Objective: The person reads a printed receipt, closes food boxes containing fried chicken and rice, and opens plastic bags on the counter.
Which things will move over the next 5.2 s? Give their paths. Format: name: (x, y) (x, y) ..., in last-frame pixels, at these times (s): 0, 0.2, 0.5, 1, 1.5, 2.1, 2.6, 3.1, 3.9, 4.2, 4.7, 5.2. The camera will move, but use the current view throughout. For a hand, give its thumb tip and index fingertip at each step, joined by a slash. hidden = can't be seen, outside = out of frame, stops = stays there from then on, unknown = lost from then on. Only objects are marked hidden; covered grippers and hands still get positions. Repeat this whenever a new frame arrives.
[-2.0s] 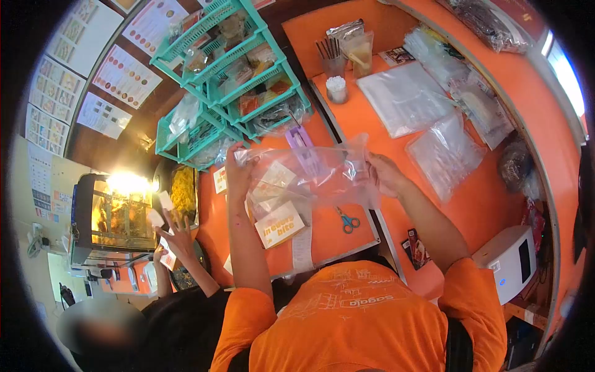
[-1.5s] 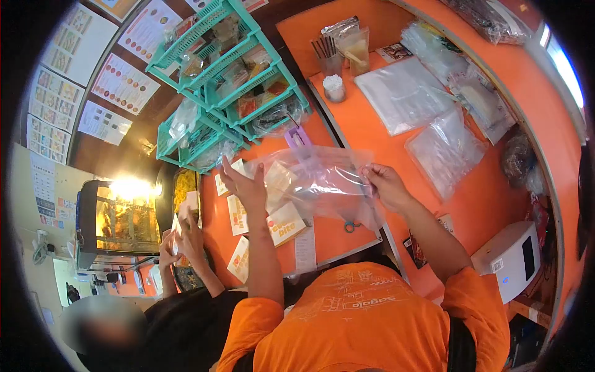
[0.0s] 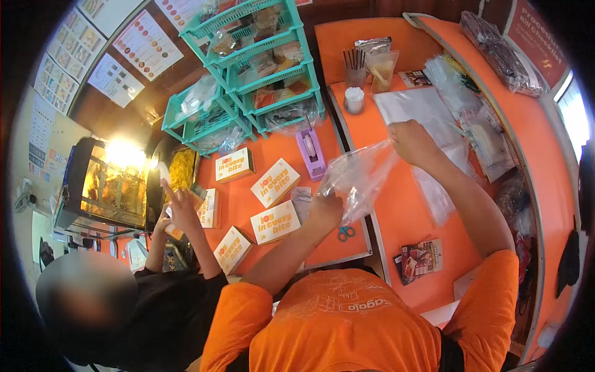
large clear plastic bag: (358, 177) (350, 202) (349, 223) (360, 192) (360, 178) (341, 152) (347, 199) (337, 201) (350, 189) (339, 222) (328, 220) (352, 217)
left hand: (349, 196)/(350, 178) (342, 195)/(349, 184) (361, 220)/(365, 217) (343, 232)/(336, 218) (347, 246)/(351, 232) (326, 120)/(314, 111) (375, 249)/(366, 242) (319, 220)/(312, 212) (333, 209)/(326, 200) (317, 197)/(311, 192) (288, 155)/(301, 156) (317, 140)/(302, 125)
right hand: (396, 140)/(398, 137) (363, 195)/(360, 186) (336, 218)/(336, 216) (357, 178)/(351, 171) (361, 113)/(356, 100) (350, 181)/(359, 192) (328, 189)/(316, 187) (393, 202)/(393, 199) (369, 207)/(363, 192) (371, 269)/(353, 251) (335, 244)/(338, 224) (327, 225)/(331, 216)

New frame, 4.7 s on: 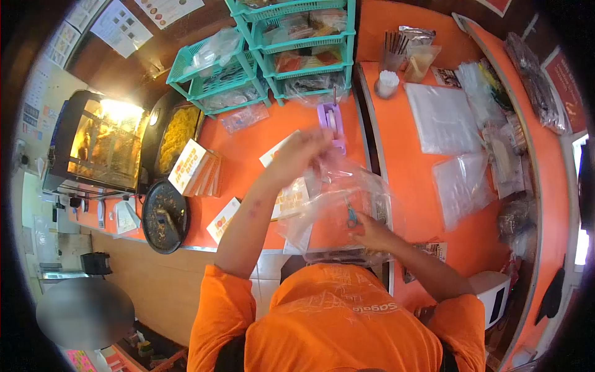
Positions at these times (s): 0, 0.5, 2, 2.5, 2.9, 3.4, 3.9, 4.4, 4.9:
large clear plastic bag: (339, 205) (356, 199) (366, 176) (329, 177) (390, 146) stops
thin clear plastic glove: hidden hidden hidden (194, 55) (170, 42) (275, 82) (379, 179) (381, 184) (371, 183)
left hand: (329, 134)/(340, 137) (340, 117)/(326, 98) (292, 170)/(294, 160) (306, 238)/(327, 214) (201, 117)/(194, 107) (254, 82)/(254, 72) (372, 164)/(369, 158) (380, 162)/(377, 158) (357, 151)/(357, 145)
right hand: (349, 234)/(353, 212) (338, 210)/(343, 200) (414, 202)/(409, 197) (202, 41)/(201, 34) (183, 18)/(186, 15) (286, 51)/(284, 58) (411, 134)/(378, 133) (391, 175)/(389, 161) (396, 168)/(391, 164)

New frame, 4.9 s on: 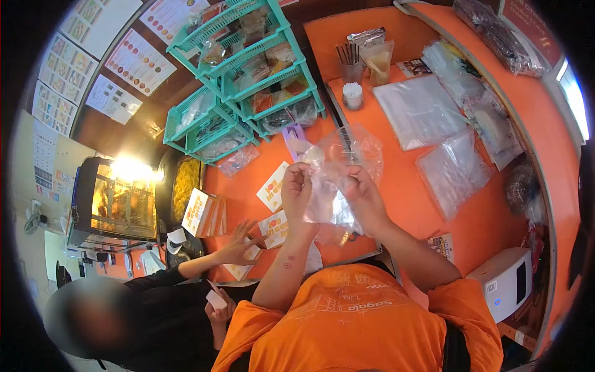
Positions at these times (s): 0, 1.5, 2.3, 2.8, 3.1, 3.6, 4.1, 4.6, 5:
large clear plastic bag: (353, 153) (353, 153) (353, 153) (329, 189) (337, 192) (341, 194) (344, 193) (327, 182) (295, 185)
thin clear plastic glove: (330, 195) (287, 164) (369, 194) (378, 177) (413, 172) (354, 217) (377, 202) (372, 183) (219, 136)
left hand: (311, 170)/(309, 165) (282, 165)/(278, 157) (368, 192)/(371, 183) (353, 174)/(358, 164) (315, 182)/(314, 175) (344, 222)/(340, 204) (330, 192)/(331, 193) (344, 194)/(328, 186) (310, 190)/(312, 187)
right hand: (348, 176)/(345, 174) (386, 138)/(374, 135) (369, 158)/(369, 152) (379, 174)/(372, 170) (415, 168)/(410, 170) (344, 209)/(339, 208) (370, 182)/(365, 181) (373, 168)/(371, 166) (192, 120)/(189, 117)

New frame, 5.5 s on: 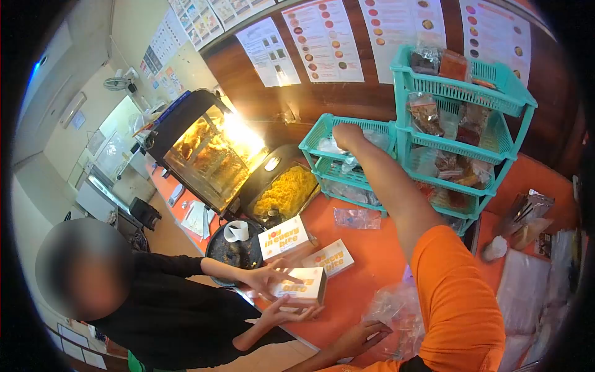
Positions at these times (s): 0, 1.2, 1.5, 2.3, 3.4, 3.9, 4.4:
thin clear plastic glove: hidden (356, 141) (381, 184) (439, 339) outside stops
left hand: (383, 334)/(388, 330) (327, 134)/(298, 129) (374, 194)/(369, 169) (446, 347)/(453, 324) (441, 359)/(444, 354) (443, 369)/(439, 367) (442, 366)/(435, 363)
right hand: (342, 137)/(340, 136) (350, 116)/(350, 119) (410, 114)/(412, 108) (457, 336)/(456, 329) (460, 362)/(458, 359) (450, 369)/(453, 365) (449, 368)/(452, 365)

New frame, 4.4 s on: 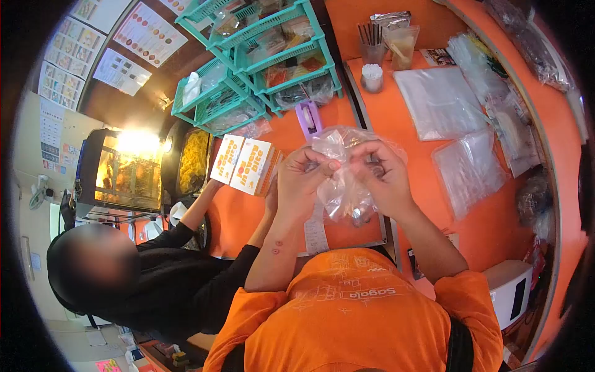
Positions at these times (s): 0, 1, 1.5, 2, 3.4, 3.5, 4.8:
large clear plastic bag: (353, 167) (353, 167) (353, 167) (353, 167) (353, 167) (353, 167) (333, 153)
thin clear plastic glove: (342, 181) (349, 191) (337, 192) (328, 239) (364, 158) (365, 160) (329, 157)
thin clear plastic glove: hidden (374, 201) (390, 191) (355, 156) hidden hidden hidden
left hand: (337, 161)/(327, 162) (354, 173)/(341, 165) (329, 191)/(324, 192) (327, 226)/(323, 223) (331, 159)/(310, 138) (333, 159)/(308, 137) (307, 157)/(292, 151)
right hand: (354, 162)/(355, 157) (375, 160)/(371, 158) (417, 152)/(413, 151) (338, 150)/(338, 141) (396, 151)/(391, 147) (402, 151)/(400, 146) (347, 147)/(350, 141)

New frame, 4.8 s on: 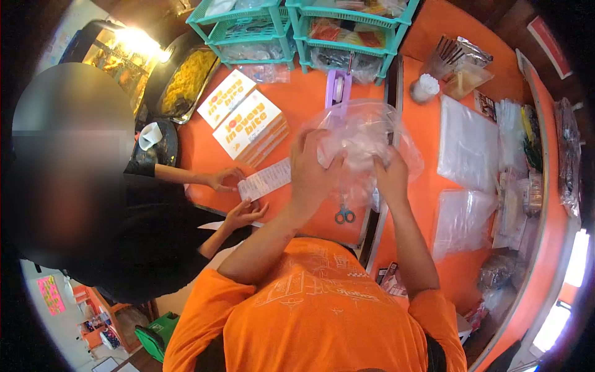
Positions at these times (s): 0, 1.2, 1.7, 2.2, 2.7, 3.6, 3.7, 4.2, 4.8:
large clear plastic bag: (361, 149) (317, 132) stops
thin clear plastic glove: hidden outside outside outside outside (350, 204) (352, 204) (292, 214) (316, 209)
thin clear plastic glove: hidden hidden hidden hidden hidden hidden hidden (408, 191) (365, 156)
left hand: (338, 145)/(325, 130) (296, 188)/(302, 170) (273, 172)/(281, 165) (260, 144)/(266, 140) (195, 42)/(190, 37) (341, 187)/(339, 190) (334, 191)/(332, 195) (278, 190)/(277, 174) (313, 186)/(306, 169)
right hand: (378, 151)/(382, 144) (211, 10)/(210, 6) outside outside outside (390, 186)/(383, 193) (395, 192)/(390, 197) (433, 180)/(431, 174) (361, 176)/(369, 160)

